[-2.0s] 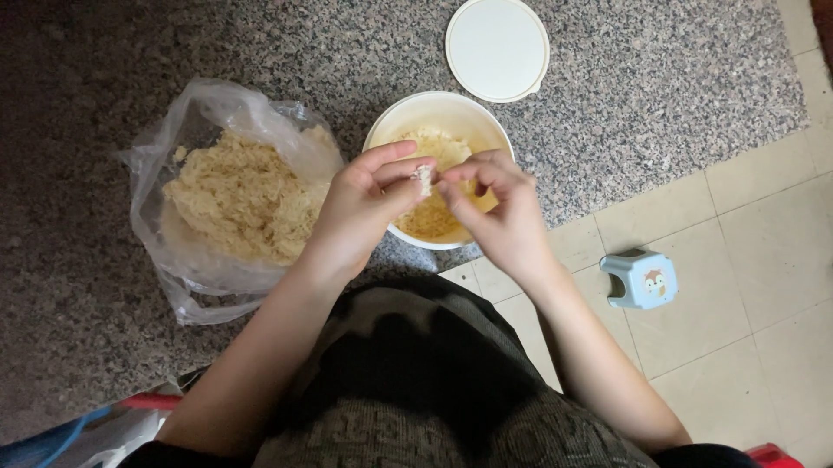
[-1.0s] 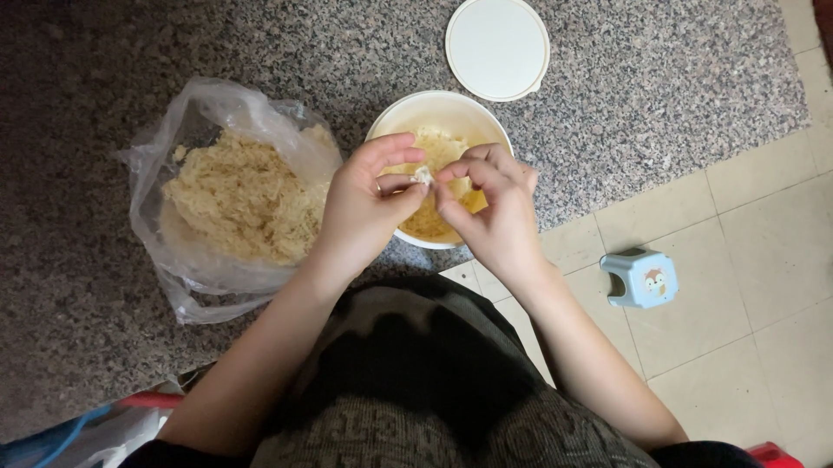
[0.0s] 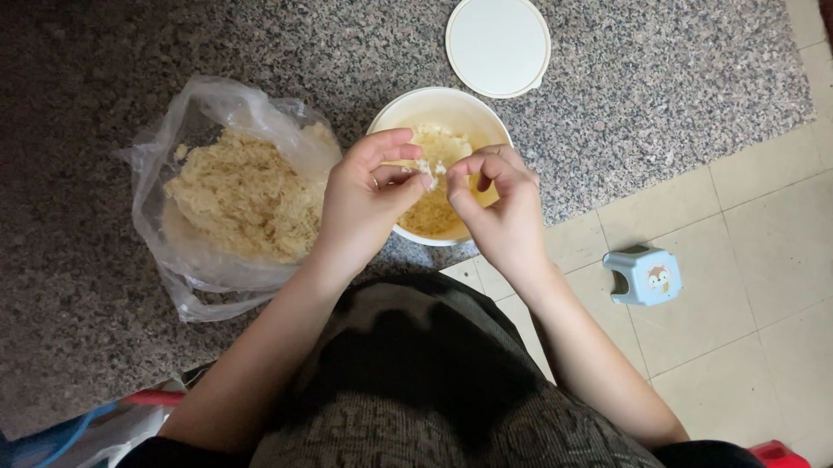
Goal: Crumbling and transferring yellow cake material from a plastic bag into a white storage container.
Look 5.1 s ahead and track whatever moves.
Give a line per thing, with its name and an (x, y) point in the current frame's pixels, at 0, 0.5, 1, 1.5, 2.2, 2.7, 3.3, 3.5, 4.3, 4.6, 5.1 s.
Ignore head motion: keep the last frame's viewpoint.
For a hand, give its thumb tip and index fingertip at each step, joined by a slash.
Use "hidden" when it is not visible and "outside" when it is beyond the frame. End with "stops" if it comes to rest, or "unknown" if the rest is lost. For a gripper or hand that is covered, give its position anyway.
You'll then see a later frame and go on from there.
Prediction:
left hand: (429, 180)/(408, 131) (428, 186)/(412, 131) (426, 187)/(410, 126) (430, 191)/(405, 118) (408, 164)/(375, 101) (409, 182)/(417, 117) (460, 173)/(439, 123) (456, 162)/(456, 130) (351, 171)/(347, 136) (356, 243)/(358, 241) (365, 235)/(356, 225)
right hand: (453, 175)/(453, 177) (437, 182)/(441, 183) (435, 183)/(441, 189) (438, 185)/(439, 186) (491, 150)/(481, 163) (473, 158)/(474, 155) (514, 159)/(488, 138) (599, 160)/(575, 147) (444, 153)/(457, 112) (442, 167)/(452, 138) (444, 160)/(457, 139)

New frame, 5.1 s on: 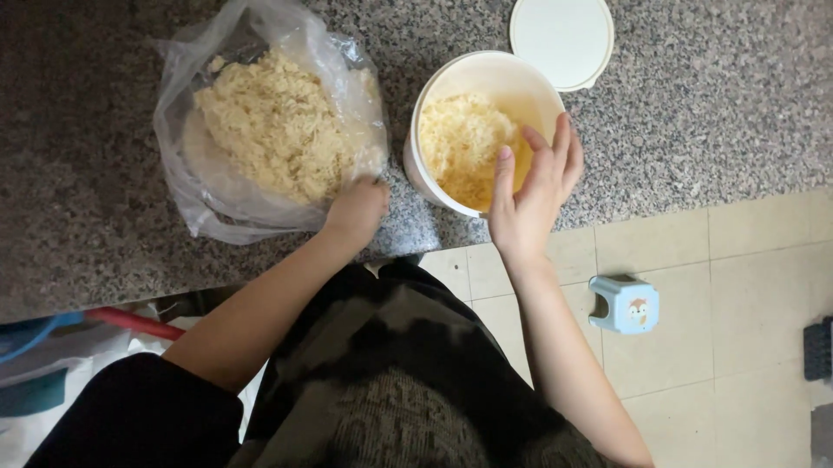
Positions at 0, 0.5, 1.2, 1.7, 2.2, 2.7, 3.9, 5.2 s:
small pale yellow cake chunk: (216, 62) (216, 62) hidden hidden (272, 63) (484, 123) (503, 137) (538, 141)
left hand: (387, 208)/(380, 196) (445, 127)/(429, 118) (236, 97)/(247, 84) (250, 95)/(249, 87) (269, 79)/(267, 60) (473, 127)/(477, 113) (484, 136)/(489, 131) (470, 129)/(476, 112)
right hand: (504, 150)/(522, 132) (499, 148)/(526, 131) (467, 167)/(494, 140) (443, 167)/(450, 148) (456, 165)/(461, 151) (505, 137)/(500, 127) (521, 154)/(515, 153) (532, 152)/(525, 147)

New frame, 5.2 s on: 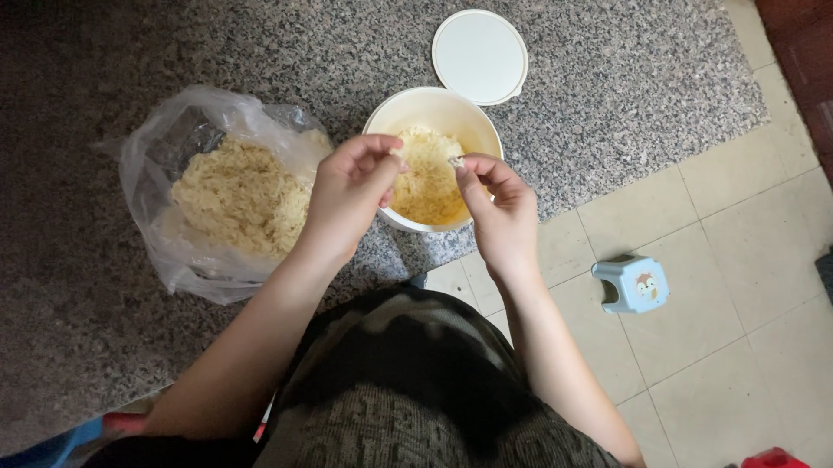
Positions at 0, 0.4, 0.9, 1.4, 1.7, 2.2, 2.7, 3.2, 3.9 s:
small pale yellow cake chunk: (454, 161) (444, 175) (439, 175) (436, 173) (442, 171) (431, 170) (442, 168) (417, 176) (427, 174)
left hand: (399, 163)/(402, 147) (429, 178)/(436, 167) (435, 184)/(435, 179) (432, 188)/(429, 185) (423, 180)/(422, 179) (427, 185)/(427, 181) (415, 181)/(415, 176) (413, 182)/(414, 169) (416, 192)/(423, 148)
right hand: (459, 170)/(453, 168) (452, 181)/(448, 182) (454, 176)/(442, 181) (440, 184)/(438, 184) (470, 172)/(462, 171) (437, 184)/(435, 181) (473, 170)/(466, 169) (468, 165)/(474, 166) (427, 184)/(433, 175)

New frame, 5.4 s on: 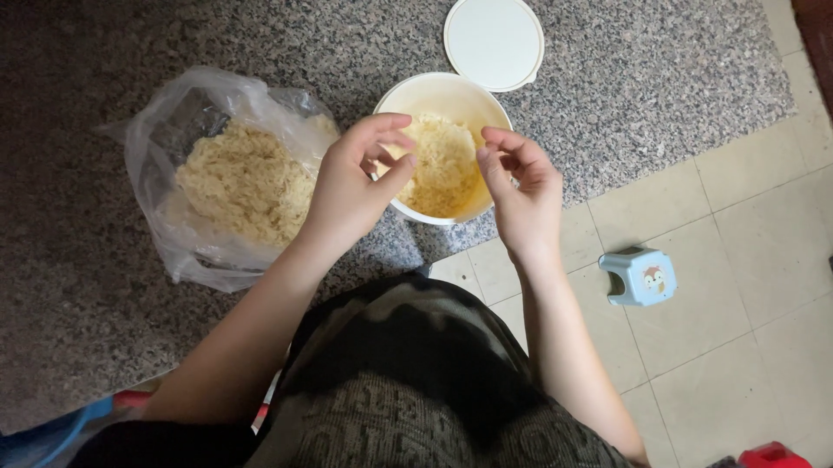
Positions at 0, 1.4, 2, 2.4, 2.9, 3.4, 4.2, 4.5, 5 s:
yellow cake clump: hidden hidden hidden hidden (275, 127) (238, 150) (242, 187) (220, 178) (223, 182)
left hand: (418, 163)/(413, 122) (314, 101)/(335, 93) (250, 143)/(255, 120) (262, 127)/(272, 114) (273, 142)/(269, 134) (241, 160)/(235, 136) (236, 191)/(238, 184) (202, 181)/(211, 175) (204, 193)/(210, 181)
right hand: (478, 150)/(482, 136) (413, 189)/(410, 184) (416, 181)/(407, 179) (416, 184)/(409, 184) (414, 185)/(406, 182) (364, 185)/(353, 177) (240, 199)/(241, 188) (261, 201)/(256, 194) (242, 195)/(245, 181)

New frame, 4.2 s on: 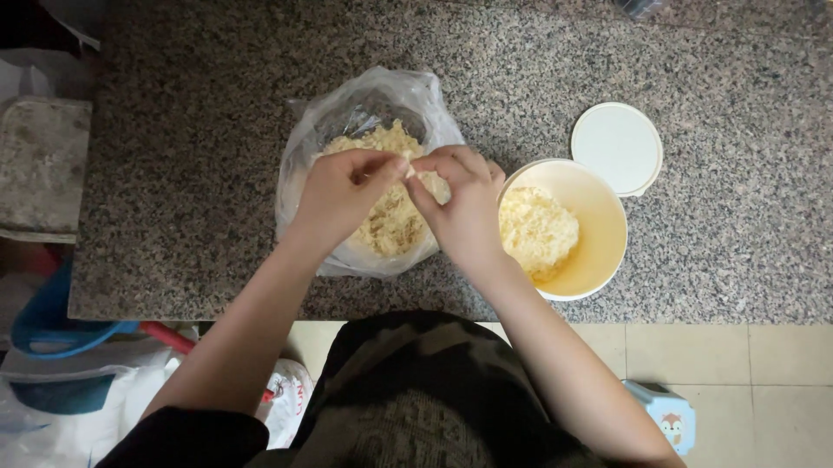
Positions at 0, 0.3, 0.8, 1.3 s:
yellow cake clump: (407, 168) (389, 154) (389, 158) (374, 140)
left hand: (400, 170)/(397, 165) (375, 150)/(376, 149) (376, 161)/(379, 153) (359, 142)/(363, 131)
right hand: (406, 176)/(412, 169) (412, 185)/(413, 178) (399, 175)/(402, 165) (408, 195)/(418, 167)

